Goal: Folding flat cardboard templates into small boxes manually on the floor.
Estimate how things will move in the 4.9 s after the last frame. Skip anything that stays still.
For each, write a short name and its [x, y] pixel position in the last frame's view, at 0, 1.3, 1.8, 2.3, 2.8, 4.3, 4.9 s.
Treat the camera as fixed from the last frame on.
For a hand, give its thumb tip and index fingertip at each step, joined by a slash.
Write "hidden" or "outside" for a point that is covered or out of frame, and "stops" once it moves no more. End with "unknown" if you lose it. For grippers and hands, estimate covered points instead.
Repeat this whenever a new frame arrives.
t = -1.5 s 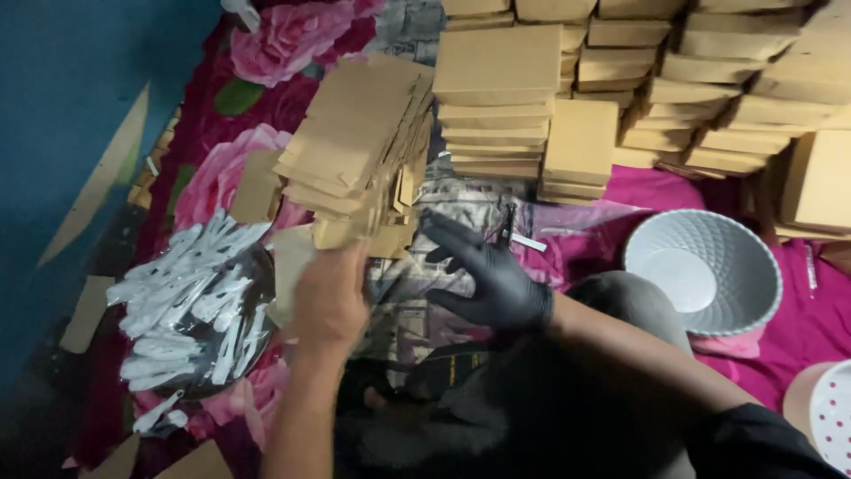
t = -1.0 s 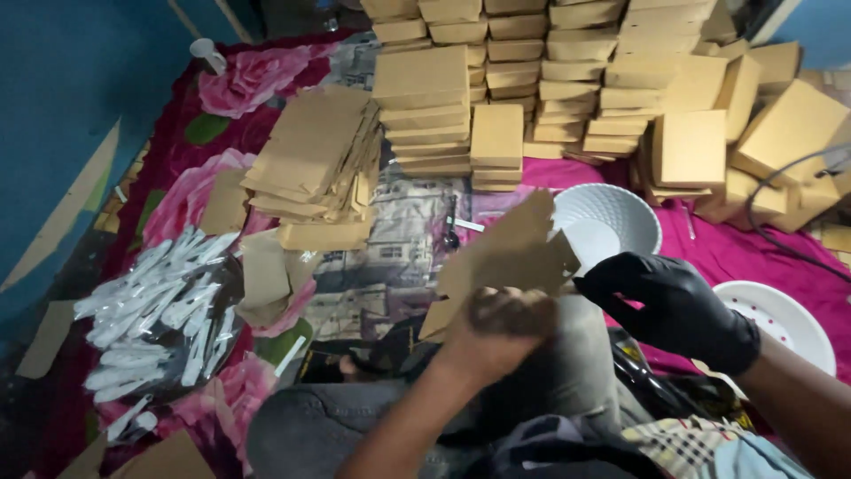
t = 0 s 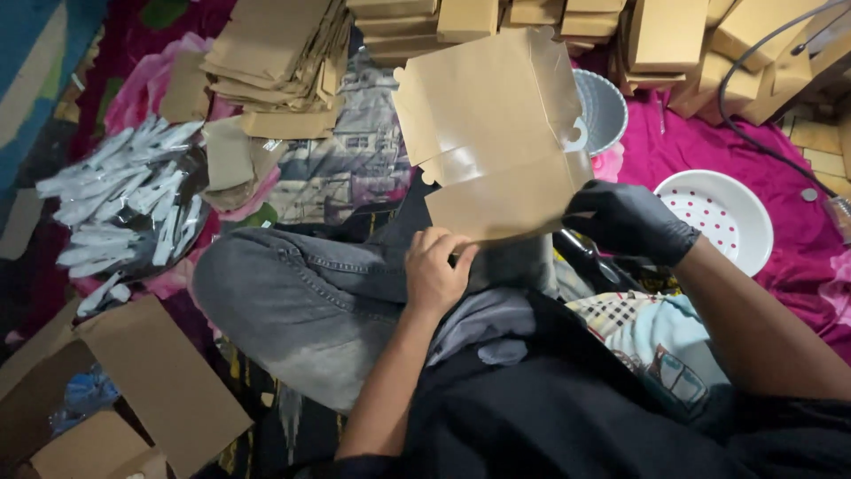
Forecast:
brown cardboard box template: [492, 144] [498, 144] [495, 143] [483, 148] [472, 146] [517, 213] [512, 207]
left hand: [477, 248]/[468, 245] [479, 242]/[461, 232] [478, 248]/[475, 252] [454, 249]/[450, 251] [440, 242]/[435, 243] [457, 232]/[448, 241] [472, 236]/[468, 238]
right hand: [571, 226]/[571, 217] [502, 290]/[498, 245] [502, 302]/[485, 244] [515, 279]/[499, 233] [537, 240]/[523, 203] [573, 216]/[575, 199] [571, 191]/[579, 164]

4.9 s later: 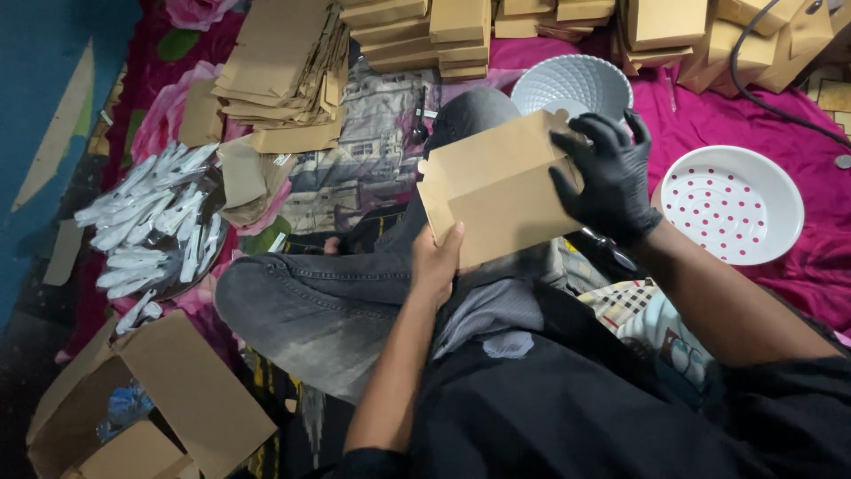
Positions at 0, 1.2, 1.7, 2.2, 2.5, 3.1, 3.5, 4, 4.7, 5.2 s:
brown cardboard box template: [497, 189] [466, 186] [463, 184] [504, 158] [513, 117] [495, 129] [481, 135] [488, 144] [484, 149] [457, 160]
left hand: [463, 223]/[460, 226] [444, 239]/[443, 235] [408, 229]/[398, 233] [434, 117]/[421, 29] [515, 217]/[514, 203] [473, 228]/[490, 222] [472, 229]/[465, 223] [456, 219]/[439, 220] [477, 232]/[470, 227] [440, 236]/[430, 228]
right hand: [551, 165]/[555, 138] [505, 240]/[486, 195] [529, 195]/[533, 135] [554, 165]/[549, 149] [558, 166]/[562, 157] [515, 259]/[508, 232] [528, 217]/[527, 205] [536, 211]/[543, 174] [492, 271]/[475, 225] [502, 240]/[484, 203]

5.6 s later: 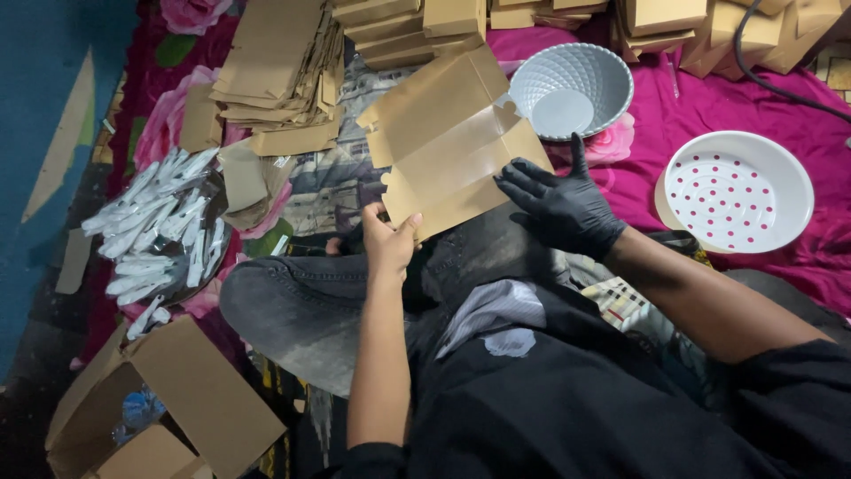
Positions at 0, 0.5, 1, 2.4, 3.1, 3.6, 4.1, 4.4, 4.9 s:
brown cardboard box template: [452, 144] [465, 139] [492, 176] [479, 177] [493, 133] [513, 132] [511, 148] [513, 155] [525, 159]
left hand: [415, 214]/[386, 206] [405, 197]/[404, 196] [444, 209]/[425, 208] [446, 236]/[445, 229] [433, 176]/[394, 159] [482, 195]/[426, 160] [483, 219]/[456, 184] [458, 210]/[434, 185] [460, 235]/[468, 212]
right hand: [513, 211]/[501, 185] [538, 183]/[529, 179] [538, 183]/[541, 144] [516, 229]/[494, 188] [528, 187]/[540, 161] [493, 259]/[484, 222] [517, 208]/[512, 206] [514, 213]/[514, 200] [515, 216]/[511, 203]

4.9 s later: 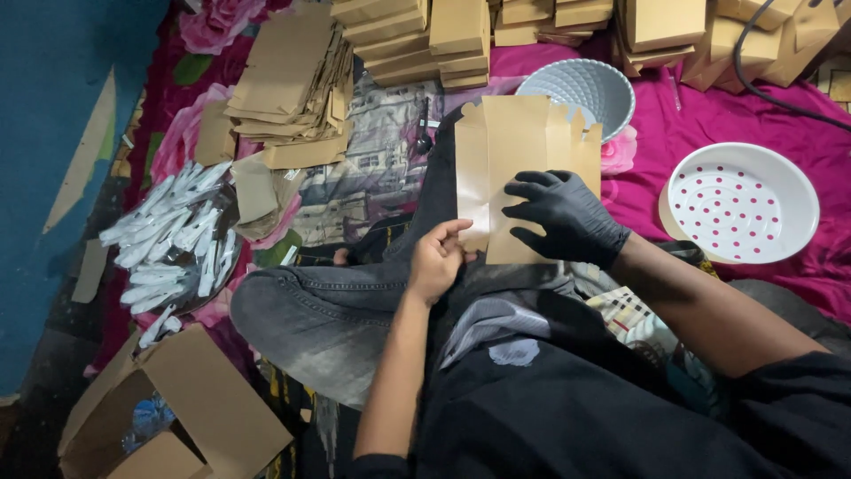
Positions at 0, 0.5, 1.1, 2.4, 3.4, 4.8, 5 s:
brown cardboard box template: [524, 173] [527, 173] [535, 175] [506, 164] [505, 165] [493, 166] [489, 164]
left hand: [462, 248]/[469, 225] [474, 233]/[453, 211] [486, 241]/[482, 229] [452, 237]/[463, 226] [474, 222]/[445, 211] [481, 230]/[458, 233] [438, 221]/[423, 222]
right hand: [515, 228]/[511, 216] [514, 222]/[516, 214] [497, 248]/[521, 209] [527, 229]/[527, 222] [526, 229]/[522, 186] [500, 231]/[515, 187] [523, 254]/[512, 201]

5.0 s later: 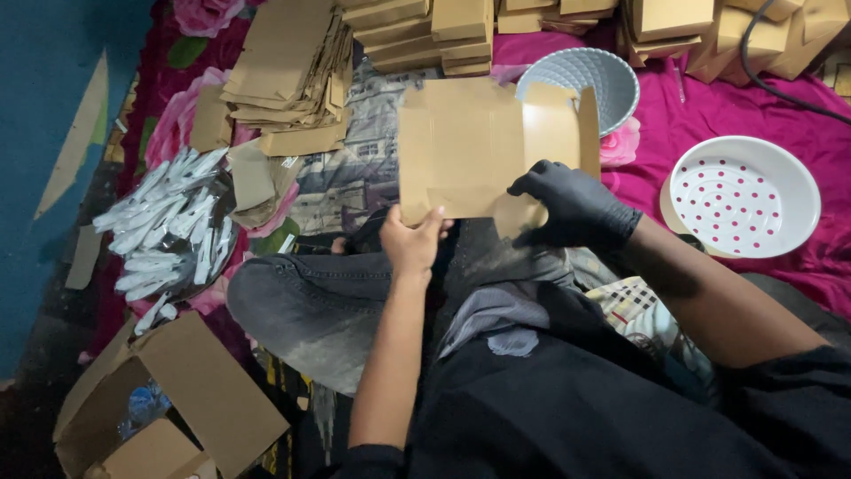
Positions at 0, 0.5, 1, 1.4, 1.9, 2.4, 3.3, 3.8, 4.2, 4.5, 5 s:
brown cardboard box template: [495, 152] [490, 150] [491, 154] [491, 157] [488, 157] [467, 152] [477, 155] stops
left hand: [441, 209]/[426, 210] [472, 203]/[458, 205] [486, 211]/[479, 213] [492, 218]/[491, 220] [489, 217]/[487, 217] [446, 211]/[439, 214] [486, 219]/[475, 224] stops
right hand: [527, 244]/[518, 190] [517, 241]/[506, 198] [509, 213]/[527, 205] [510, 218]/[529, 199] [518, 219]/[526, 194] [523, 246]/[515, 193] [522, 235]/[528, 202] [537, 243]/[530, 205] [540, 247]/[530, 204] [529, 237]/[529, 203] [528, 242]/[533, 206]

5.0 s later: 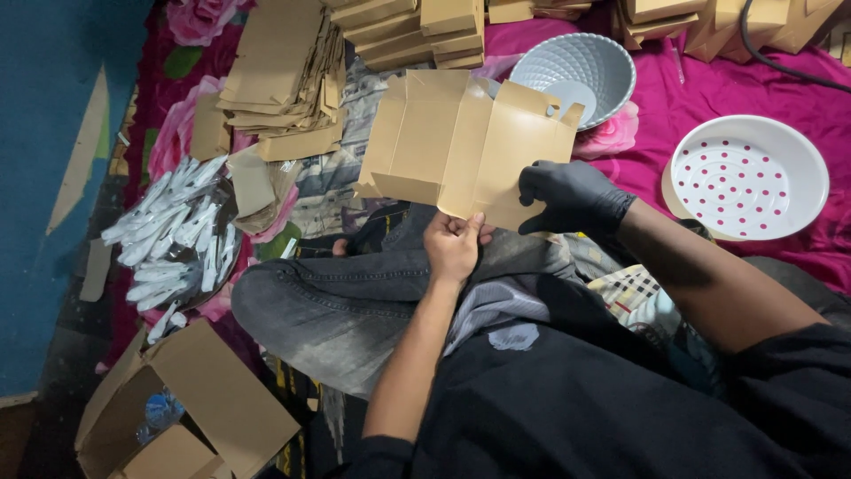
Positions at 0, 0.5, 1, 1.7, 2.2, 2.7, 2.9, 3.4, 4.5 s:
brown cardboard box template: [468, 149] [467, 149] [463, 150] [465, 147] [446, 144] [434, 141] [463, 151] [465, 152] [513, 164]
left hand: [479, 214]/[469, 217] [478, 213]/[469, 217] [477, 214]/[468, 216] [471, 216]/[469, 220] [458, 200]/[452, 210] [442, 196]/[439, 201] [488, 212]/[477, 209] [488, 213]/[486, 211] [426, 177]/[413, 175]
right hand: [526, 234]/[528, 197] [529, 238]/[527, 196] [505, 229]/[523, 196] [489, 221]/[522, 196] [510, 205]/[514, 181] [513, 214]/[519, 202] [503, 222]/[520, 213] [511, 223]/[518, 194] [514, 230]/[502, 215]

